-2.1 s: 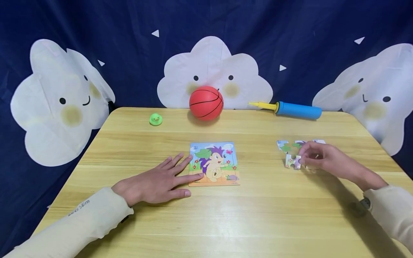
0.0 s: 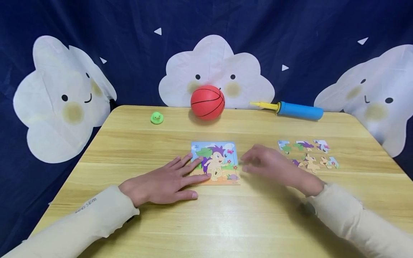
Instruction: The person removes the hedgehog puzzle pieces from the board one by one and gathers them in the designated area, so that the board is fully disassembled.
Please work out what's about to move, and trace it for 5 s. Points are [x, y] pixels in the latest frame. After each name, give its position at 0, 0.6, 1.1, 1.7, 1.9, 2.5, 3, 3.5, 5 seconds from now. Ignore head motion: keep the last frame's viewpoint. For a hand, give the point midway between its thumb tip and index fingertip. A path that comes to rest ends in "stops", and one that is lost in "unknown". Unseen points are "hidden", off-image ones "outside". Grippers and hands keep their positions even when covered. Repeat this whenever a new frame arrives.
corner puzzle piece with purple rock: [232, 176] [230, 175] [228, 171] [252, 163] [272, 162] [326, 171] [346, 185] stops
right hand: [241, 166] [231, 174] [232, 172] [258, 161] [278, 160] [333, 168] [353, 181] [346, 180] [268, 161]

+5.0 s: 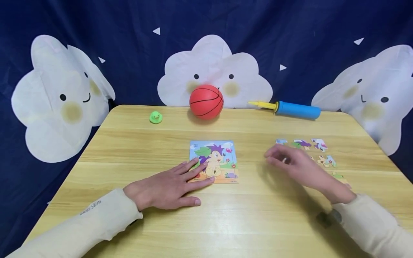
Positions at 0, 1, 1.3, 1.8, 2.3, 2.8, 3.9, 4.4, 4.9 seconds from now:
puzzle piece with beige hedgehog belly: [214, 175] [213, 173] [214, 171] [230, 168] [289, 165] [316, 175] [315, 182] stops
right hand: [266, 160] [216, 175] [217, 172] [236, 165] [297, 163] [325, 172] [321, 178] [322, 179] [320, 173]

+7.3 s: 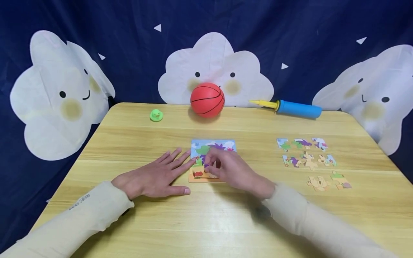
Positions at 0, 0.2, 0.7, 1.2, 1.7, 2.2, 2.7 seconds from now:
corner puzzle piece with red apples: [199, 171] [210, 168] [256, 167] [294, 173] [299, 181] stops
right hand: [205, 169] [215, 167] [261, 165] [302, 172] [305, 179] stops

